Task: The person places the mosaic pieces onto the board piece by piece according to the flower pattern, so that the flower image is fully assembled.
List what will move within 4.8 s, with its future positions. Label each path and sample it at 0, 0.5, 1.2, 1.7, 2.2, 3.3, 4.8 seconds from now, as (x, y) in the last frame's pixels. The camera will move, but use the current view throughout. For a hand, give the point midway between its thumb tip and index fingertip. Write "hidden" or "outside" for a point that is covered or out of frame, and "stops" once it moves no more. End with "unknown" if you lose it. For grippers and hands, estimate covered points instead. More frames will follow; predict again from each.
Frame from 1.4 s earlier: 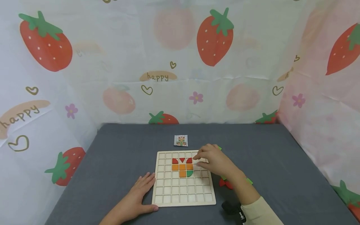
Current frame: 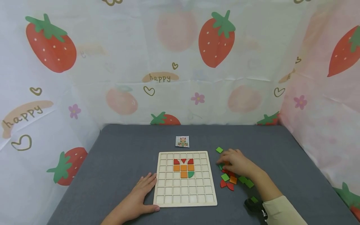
dark green quarter-circle tile: (221, 167) (219, 168) (216, 166) (218, 166) (218, 165) (220, 164) (199, 157)
right hand: (214, 163) (212, 164) (210, 162) (210, 164) (211, 163) (212, 162) (194, 156)

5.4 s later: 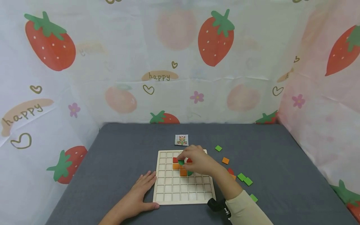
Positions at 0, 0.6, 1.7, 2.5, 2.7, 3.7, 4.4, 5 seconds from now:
dark green quarter-circle tile: (181, 162) (176, 171) stops
right hand: (177, 160) (172, 168) (172, 171) (174, 167) (180, 162) (218, 156) (232, 172) (232, 174)

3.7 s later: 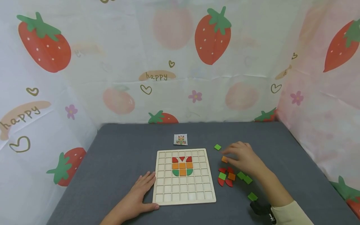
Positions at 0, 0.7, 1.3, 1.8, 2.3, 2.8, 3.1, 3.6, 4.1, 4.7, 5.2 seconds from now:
light green square tile: (241, 176) (241, 176) (242, 175) (239, 171) (221, 162) (197, 162) (189, 165) (183, 172) (182, 179) stops
right hand: (217, 155) (231, 171) (232, 173) (229, 168) (213, 160) (191, 161) (183, 163) (178, 169) (177, 175) stops

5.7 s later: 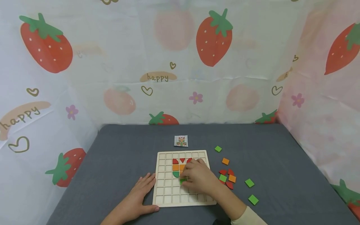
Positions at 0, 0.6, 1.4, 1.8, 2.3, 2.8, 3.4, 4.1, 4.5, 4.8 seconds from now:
red quarter-circle tile: (231, 173) (231, 173) (231, 173) (231, 173) (231, 170) (232, 168) (233, 167) (228, 163) (216, 161) (208, 161)
right hand: (178, 177) (202, 158) (221, 164) (221, 167) (222, 164) (224, 164) (224, 164) (220, 160) (210, 159) (202, 158)

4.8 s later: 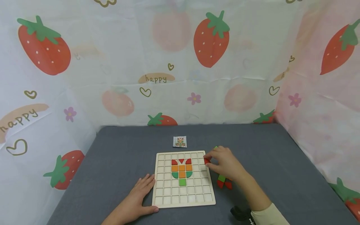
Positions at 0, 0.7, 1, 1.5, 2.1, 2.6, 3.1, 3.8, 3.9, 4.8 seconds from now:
red quarter-circle tile: (207, 161) (187, 166) (181, 172) (176, 178) (174, 181) stops
right hand: (201, 159) (182, 164) (176, 169) (171, 174) (170, 178) (169, 178) (169, 178) (170, 179) (169, 179) (192, 151)

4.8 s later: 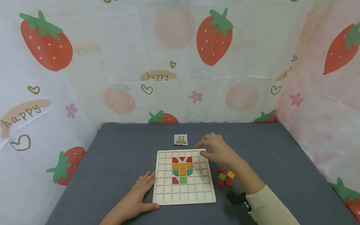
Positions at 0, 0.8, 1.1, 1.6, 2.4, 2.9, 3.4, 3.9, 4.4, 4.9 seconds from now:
light green square tile: (217, 148) (217, 148) (217, 148) (217, 148) (219, 148) (216, 147) (202, 150) (187, 157) (174, 167) (168, 175)
right hand: (193, 149) (206, 141) (209, 143) (210, 145) (212, 145) (208, 144) (195, 148) (182, 155) (170, 164) (165, 171)

